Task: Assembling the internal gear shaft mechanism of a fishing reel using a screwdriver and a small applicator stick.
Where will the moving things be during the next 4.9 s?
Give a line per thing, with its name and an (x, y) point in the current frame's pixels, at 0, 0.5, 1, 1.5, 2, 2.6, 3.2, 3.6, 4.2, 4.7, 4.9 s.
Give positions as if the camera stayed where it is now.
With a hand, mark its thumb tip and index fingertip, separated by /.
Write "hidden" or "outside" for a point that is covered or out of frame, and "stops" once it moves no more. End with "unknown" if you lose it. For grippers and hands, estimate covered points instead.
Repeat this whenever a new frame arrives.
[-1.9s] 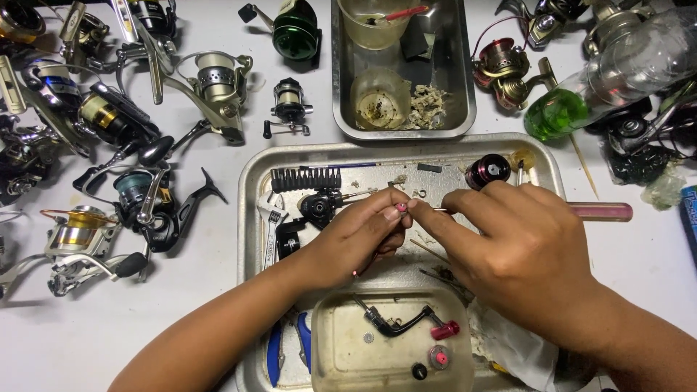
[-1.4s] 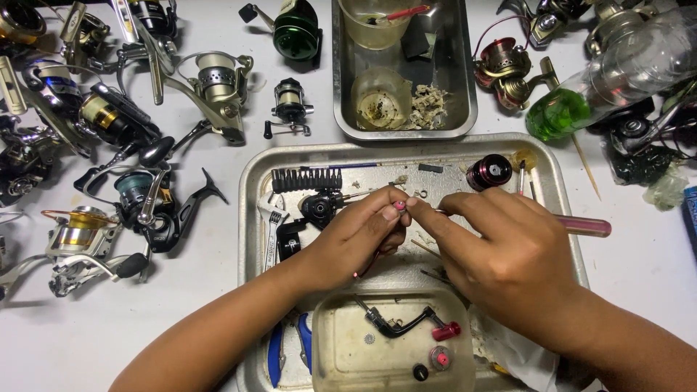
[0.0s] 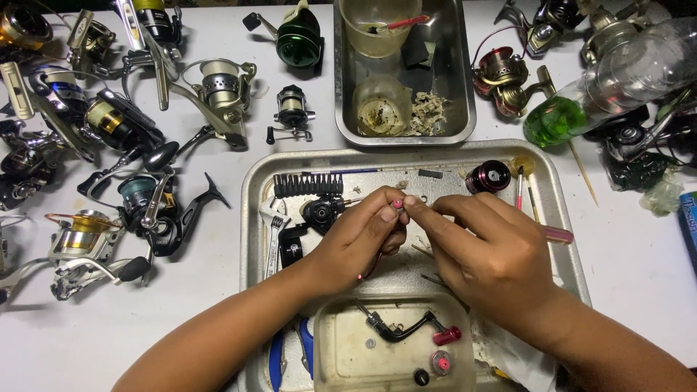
reel bail with red wire and silver roller end: (396, 210) (397, 209) (417, 235) (427, 239) (422, 233) (417, 222) (393, 196) (388, 190) (367, 178) (351, 178) (358, 182)
screwdriver with dark red handle: (551, 233) (544, 233) (532, 206) (530, 211) (490, 232) (539, 225) (567, 246) (587, 260) (529, 254) stops
tiny pink cap: (397, 204) (398, 202) (431, 234) (437, 241) (462, 228) (447, 234) (437, 238) stops
left hand: (393, 212)/(409, 222) (394, 211)/(408, 223) (423, 246)/(427, 238) (423, 246)/(431, 238) (424, 240)/(434, 231) (415, 229)/(427, 218) (390, 201)/(405, 194) (384, 193)/(400, 188) (364, 182)/(380, 183) (349, 185)/(359, 187) (360, 185)/(362, 190)
right hand: (441, 217)/(411, 205) (430, 214)/(416, 204) (447, 245)/(433, 230) (444, 241)/(444, 235) (465, 228)/(466, 224) (449, 242)/(457, 241) (483, 232)/(467, 216) (489, 239)/(477, 229) (566, 214)/(539, 192) (664, 215)/(656, 202) (619, 236)/(613, 235)

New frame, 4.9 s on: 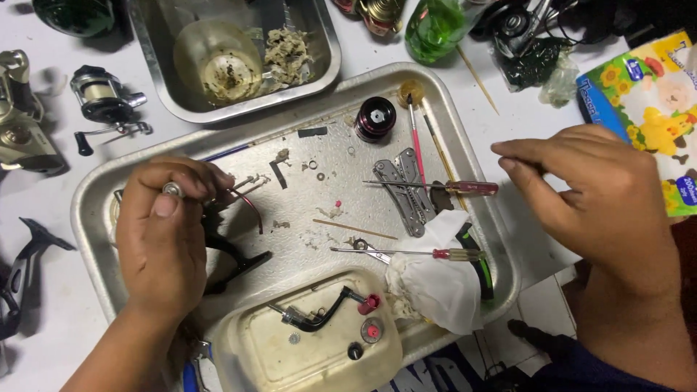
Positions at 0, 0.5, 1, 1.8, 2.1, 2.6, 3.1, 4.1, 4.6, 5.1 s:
reel bail with red wire and silver roller end: (173, 192) (180, 190) (178, 197) (180, 199) (175, 203) (175, 208) (180, 205) (182, 205) (187, 208) (199, 207)
thin wooden applicator stick: (438, 150) (438, 150) (438, 150) (438, 150) (438, 150) (438, 150) (438, 150) (438, 150) (434, 139) (447, 139)
left hand: (167, 199)/(192, 195) (178, 197)/(199, 184) (171, 206)/(199, 192) (175, 208)/(203, 196) (169, 211)/(200, 199) (166, 217)/(200, 205) (173, 212)/(208, 203) (176, 213)/(204, 205) (180, 216)/(211, 207) (190, 213)/(224, 201)
right hand: (505, 158)/(500, 157) (520, 174)/(515, 170) (483, 157)/(478, 147) (463, 152)/(476, 159) (456, 150)/(459, 154) (397, 212)/(399, 208) (426, 167)/(434, 157) (460, 159)/(447, 146) (456, 160)/(454, 159) (461, 143)/(454, 135)

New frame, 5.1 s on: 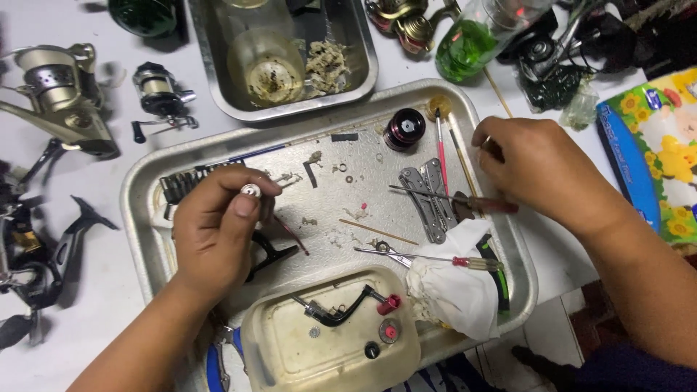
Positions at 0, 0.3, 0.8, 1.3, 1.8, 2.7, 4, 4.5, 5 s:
reel bail with red wire and silver roller end: (252, 192) (279, 184) (300, 195) (304, 196) (311, 198) (317, 200) (324, 207) (320, 207) (318, 202)
thin wooden applicator stick: (479, 149) (456, 143) (364, 168) (352, 151) (343, 176) (348, 197) (344, 191) (344, 197) (347, 197)
left hand: (246, 196)/(271, 190) (278, 197)/(299, 179) (302, 207)/(315, 186) (306, 210)/(319, 189) (308, 211)/(320, 190) (310, 218)/(320, 187) (315, 221)/(327, 200) (310, 216)/(321, 201) (309, 212)/(317, 194)
right hand: (486, 156)/(480, 149) (456, 154)/(455, 132) (380, 181)/(370, 163) (375, 134)/(373, 126) (358, 181)/(359, 170) (343, 198)/(352, 193) (346, 195)/(354, 188) (343, 202)/(356, 198) (346, 198)/(351, 191)

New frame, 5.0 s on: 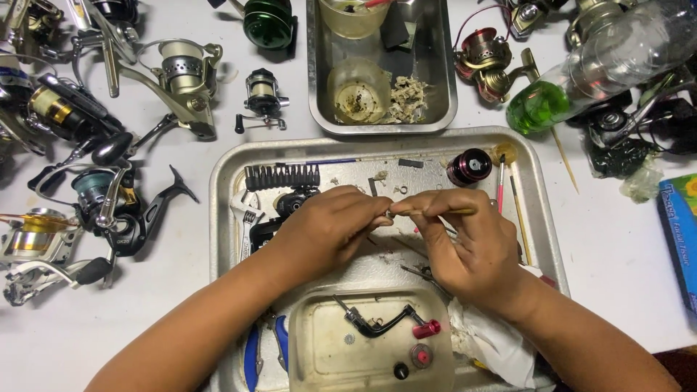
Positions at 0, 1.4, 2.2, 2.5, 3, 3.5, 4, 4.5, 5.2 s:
reel bail with red wire and silver roller end: (388, 215) (388, 220) (390, 219) (388, 223) (393, 235) (388, 240) (391, 230) (390, 223) (389, 217)
thin wooden applicator stick: (441, 212) (422, 221) (422, 221) (418, 224) (417, 232) (416, 230) (418, 225) (432, 224) (450, 220)
left hand: (376, 223)/(390, 207) (384, 230)/(394, 219) (378, 228)/(390, 212) (373, 233)/(392, 213) (376, 236)/(405, 222) (372, 240)/(405, 225) (374, 233)/(394, 225) (380, 230)/(396, 216) (383, 225)/(392, 215)
right hand: (423, 216)/(432, 210) (420, 223)/(429, 224) (422, 228)/(434, 230) (411, 232)/(428, 227) (418, 240)/(428, 240) (420, 237)/(430, 234) (423, 232)/(430, 231) (426, 233)/(435, 227) (427, 231)/(439, 222)

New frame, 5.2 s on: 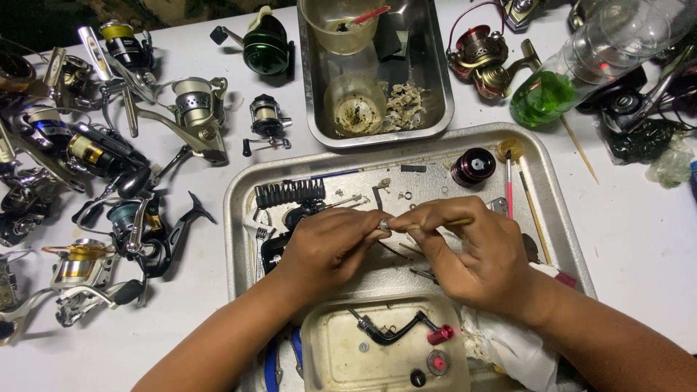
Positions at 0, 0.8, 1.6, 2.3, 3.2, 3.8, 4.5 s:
reel bail with red wire and silver roller end: (384, 225) (383, 221) (265, 4) (269, 46) (278, 52) (298, 61) (297, 61)
thin wooden applicator stick: (441, 224) (450, 208) outside hidden hidden hidden hidden
red-handled cleaning brush: (365, 17) (365, 17) (365, 17) (361, 18) outside (363, 39) (363, 41)
left hand: (380, 233)/(387, 223) (383, 235)/(386, 218) (270, 12)/outside (271, 62)/(260, 29) (282, 66)/(276, 43) (298, 76)/(298, 60) (298, 76)/(302, 64)
right hand: (420, 236)/(429, 227) (430, 220)/(441, 207) outside (367, 21)/(400, 26) outside (395, 36)/(395, 36) (394, 40)/(394, 40)

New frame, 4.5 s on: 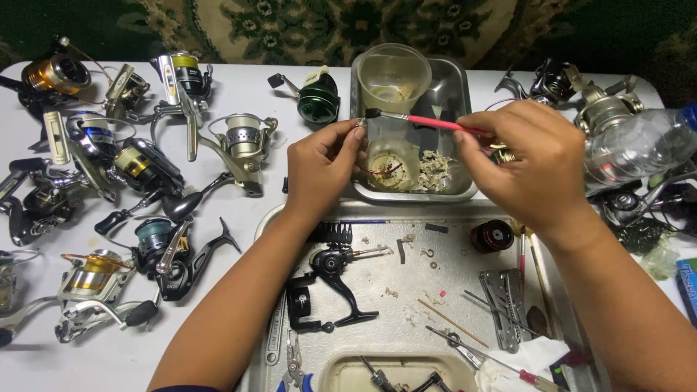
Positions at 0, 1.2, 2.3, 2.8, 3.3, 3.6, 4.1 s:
reel bail with red wire and silver roller end: (360, 123) (368, 129) (420, 278) (413, 275) (415, 279) (415, 278) (414, 274)
thin wooden applicator stick: hidden hidden (497, 268) (466, 279) (446, 284) (448, 283) (452, 280)
red-handled cleaning brush: (431, 122) (435, 80) (431, 93) stops
left hand: (360, 136)/(363, 126) (363, 138)/(369, 126) (416, 287)/(428, 276) (405, 286)/(419, 269) stops
right hand: (460, 128)/(459, 127) (449, 83)/(457, 85) (481, 277)/(481, 265) (452, 283)/(449, 271) (442, 288)/(447, 281) (451, 285)/(453, 278) (449, 283)/(456, 283)

